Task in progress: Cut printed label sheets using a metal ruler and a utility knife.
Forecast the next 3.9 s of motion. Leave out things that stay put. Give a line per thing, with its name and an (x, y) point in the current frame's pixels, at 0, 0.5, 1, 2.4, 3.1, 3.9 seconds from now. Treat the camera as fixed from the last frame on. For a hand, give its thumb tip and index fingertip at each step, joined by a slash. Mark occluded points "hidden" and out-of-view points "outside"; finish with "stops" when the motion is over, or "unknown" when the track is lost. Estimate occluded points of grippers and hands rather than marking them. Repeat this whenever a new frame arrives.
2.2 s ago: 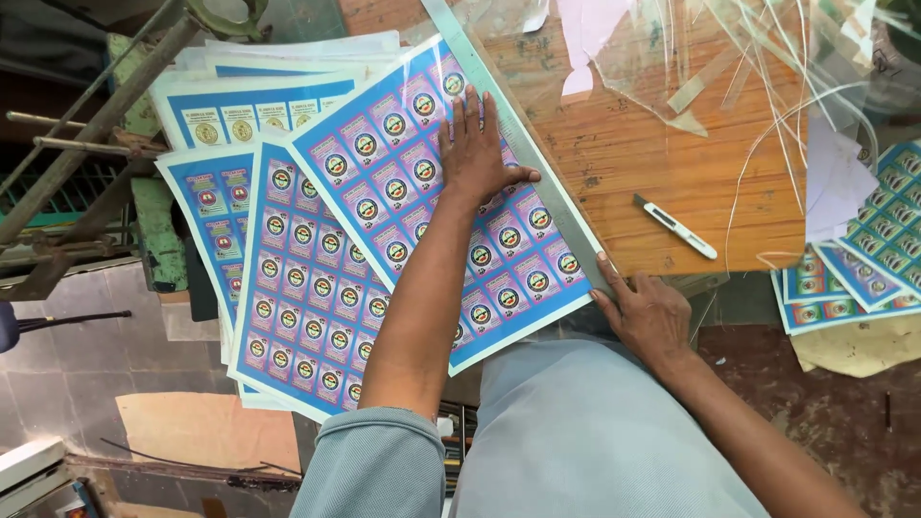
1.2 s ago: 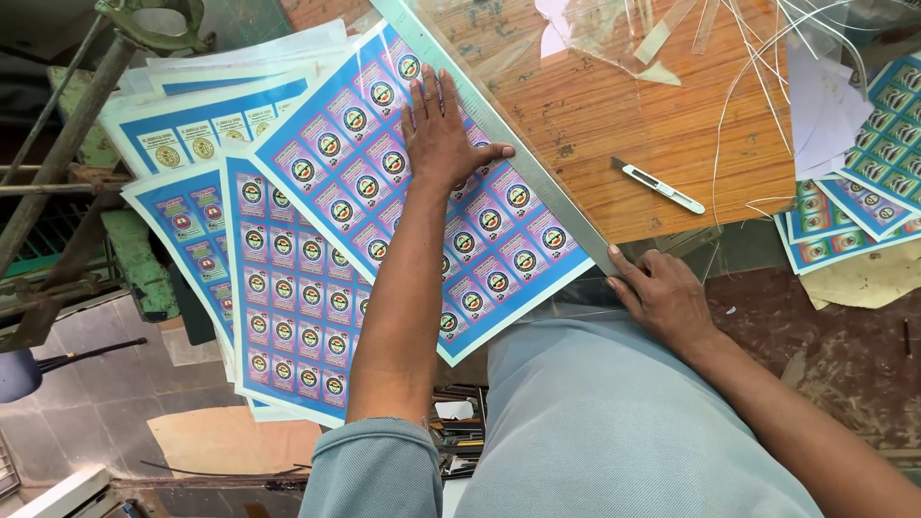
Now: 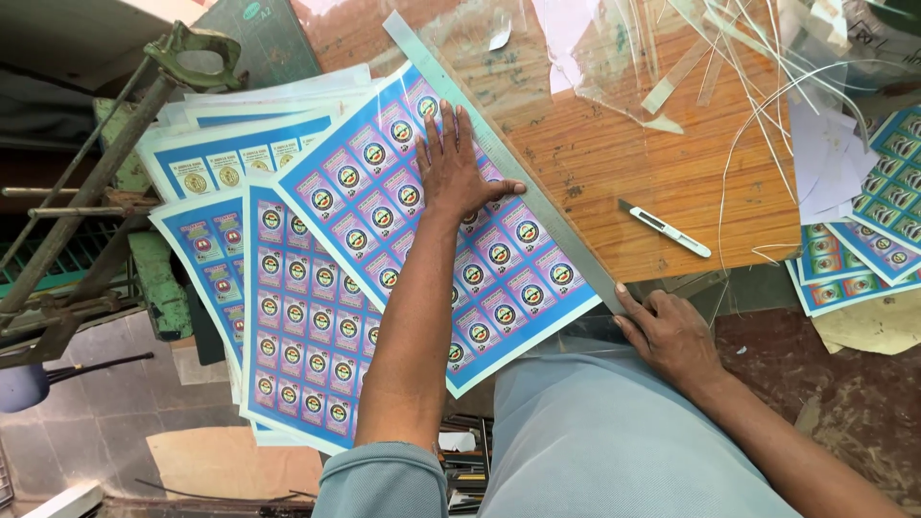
metal ruler: (507, 163) (511, 164) (508, 160) (502, 174) (477, 161) (470, 161)
white utility knife: (668, 230) (668, 230) (668, 230) (662, 227) (447, 66) (448, 86)
blue and purple label sheet: (436, 227) (439, 226) (436, 222) (428, 226) (417, 230) (411, 230)
left hand: (527, 192)/(457, 105) (525, 190)/(455, 105) (526, 191)/(457, 103) (523, 196)/(449, 108) (514, 194)/(444, 110) (508, 192)/(439, 109)
right hand: (618, 325)/(617, 285) (620, 323)/(619, 282) (620, 326)/(618, 284) (654, 236)/(667, 225) (438, 79)/(422, 50) (436, 101)/(423, 73)

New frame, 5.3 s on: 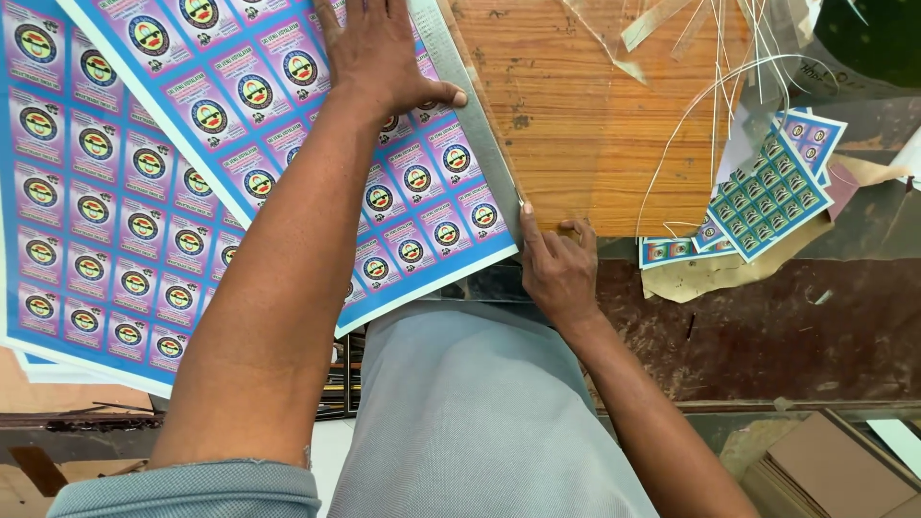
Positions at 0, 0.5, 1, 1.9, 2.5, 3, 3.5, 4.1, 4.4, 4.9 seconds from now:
metal ruler: (468, 108) (465, 100) (465, 95) outside outside (540, 26) (546, 1) (534, 4) stops
white utility knife: (528, 220) (547, 251) (562, 270) (640, 187) stops
blue and purple label sheet: (324, 122) (319, 117) (319, 115) (339, 70) outside outside (896, 346) (744, 247) stops
blue and purple label sheet: (108, 216) (108, 216) (108, 216) (108, 216) (108, 216) (108, 216) (108, 216) (108, 216) (170, 125) (120, 138)
left hand: (460, 110)/outside (458, 93)/outside (454, 81)/(397, 24) (250, 131)/(234, 113) outside (578, 123)/(568, 30) (585, 154)/(575, 52) (554, 144)/(527, 44) (362, 116)/(274, 44) (289, 104)/(255, 65)
right hand: (531, 241)/(525, 203) (552, 275)/(545, 239) (567, 296)/(562, 262) (495, 218)/(532, 168) (558, 232)/(622, 179) (826, 437)/(825, 442) (801, 390)/(806, 389) (774, 288)/(768, 280) (611, 175)/(613, 169) (395, 93)/(410, 69)

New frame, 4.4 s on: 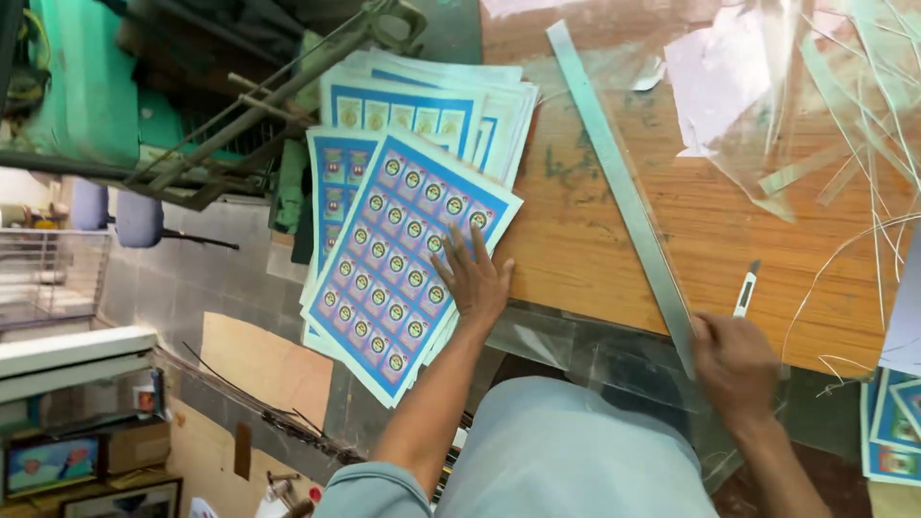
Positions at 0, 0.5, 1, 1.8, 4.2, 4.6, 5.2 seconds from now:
blue and purple label sheet: (407, 263) (357, 274) (313, 294) (289, 304) (698, 184) (683, 186) (683, 186)
white paper sheet: hidden hidden hidden (445, 276) hidden outside (898, 436)
left hand: (514, 266)/(472, 225) (473, 256)/(459, 235) (447, 260)/(449, 254) (417, 260)/(425, 281) (821, 368)/(779, 336) outside/(836, 458) (835, 461)/(863, 396)
right hand: (696, 319)/(699, 315) (535, 253)/(547, 240) (484, 245)/(497, 248) (421, 295)/(460, 296) unknown

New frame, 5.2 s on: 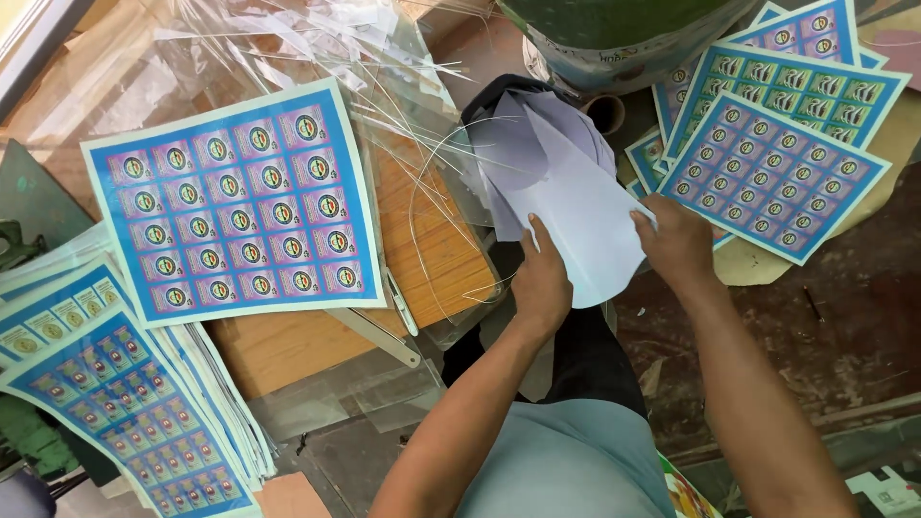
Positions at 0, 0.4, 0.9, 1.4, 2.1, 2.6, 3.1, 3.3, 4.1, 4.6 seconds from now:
metal ruler: (363, 328) (363, 328) (363, 328) (363, 328) (241, 293) (203, 337) (240, 334) (240, 337) (241, 326) (244, 328)
blue and purple label sheet: (233, 206) (233, 206) (237, 225) (113, 288) (210, 420) (188, 449) (231, 413) (209, 418) stops
white paper sheet: (578, 216) (530, 194) stops
left hand: (552, 275)/(527, 215) (494, 310)/(491, 286) (233, 304)/(250, 301) (130, 372)/(136, 357) (274, 480)/(284, 474) (269, 387)/(227, 363) (309, 335)/(252, 298) (309, 346)/(236, 297) stops
right hand: (634, 213)/(644, 200) (605, 205)/(615, 186) (363, 257)/(380, 234) (320, 305)/(327, 285) (367, 351)/(377, 339) (302, 409)/(299, 374) (348, 414)/(340, 383) (352, 414)/(340, 387) (361, 412)/(349, 386) (362, 415)/(351, 388)

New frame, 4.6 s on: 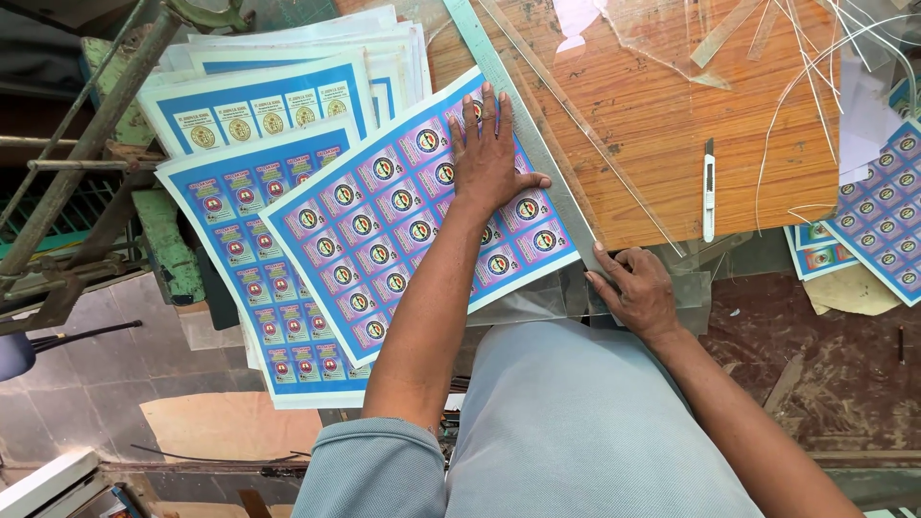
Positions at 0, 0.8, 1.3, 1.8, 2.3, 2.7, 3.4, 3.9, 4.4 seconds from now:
metal ruler: (527, 132) (528, 136) (526, 139) (526, 149) (522, 137) (517, 142) (530, 159) (531, 163) (534, 166)
white utility knife: (708, 193) (708, 193) (708, 193) (700, 176) (707, 172) (707, 137) (513, 69) hidden hidden
right hand: (590, 279)/(594, 247) (589, 275)/(593, 245) (591, 274)/(593, 243) (667, 210)/(681, 204) (699, 181)/(722, 186) (715, 132)/(713, 135) (500, 87)/(495, 65) (512, 89)/(508, 94) (517, 109)/(508, 92)

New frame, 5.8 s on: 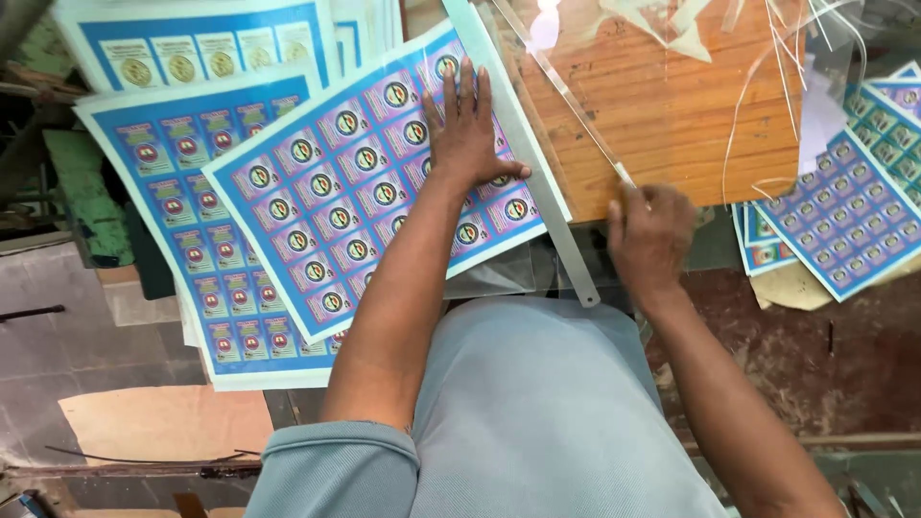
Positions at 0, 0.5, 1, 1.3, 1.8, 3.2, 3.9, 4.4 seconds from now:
metal ruler: (515, 129) (515, 132) (517, 131) (512, 112) (497, 94) (479, 53) (489, 56) (496, 26)
white utility knife: (632, 189) (617, 167) stops
blue and purple label sheet: (381, 180) (378, 179) (379, 186) (383, 184) (367, 170) (370, 162) (386, 151) (378, 159)
clear plastic offcut strip: (532, 122) (541, 146) (547, 137) outside hidden hidden hidden hidden
left hand: (529, 179)/(479, 69) (530, 184)/(477, 73) (531, 181)/(480, 68) (532, 177)/(482, 66) (520, 163)/(471, 52) (507, 155)/(457, 72) (256, 225)/(251, 239) (248, 211)/(226, 220)
right hand: (609, 209)/(621, 187) (556, 199)/(578, 198) (562, 157)/(563, 176) outside outside (547, 224)/(564, 176) (558, 218)/(576, 211) (577, 174)/(594, 143)

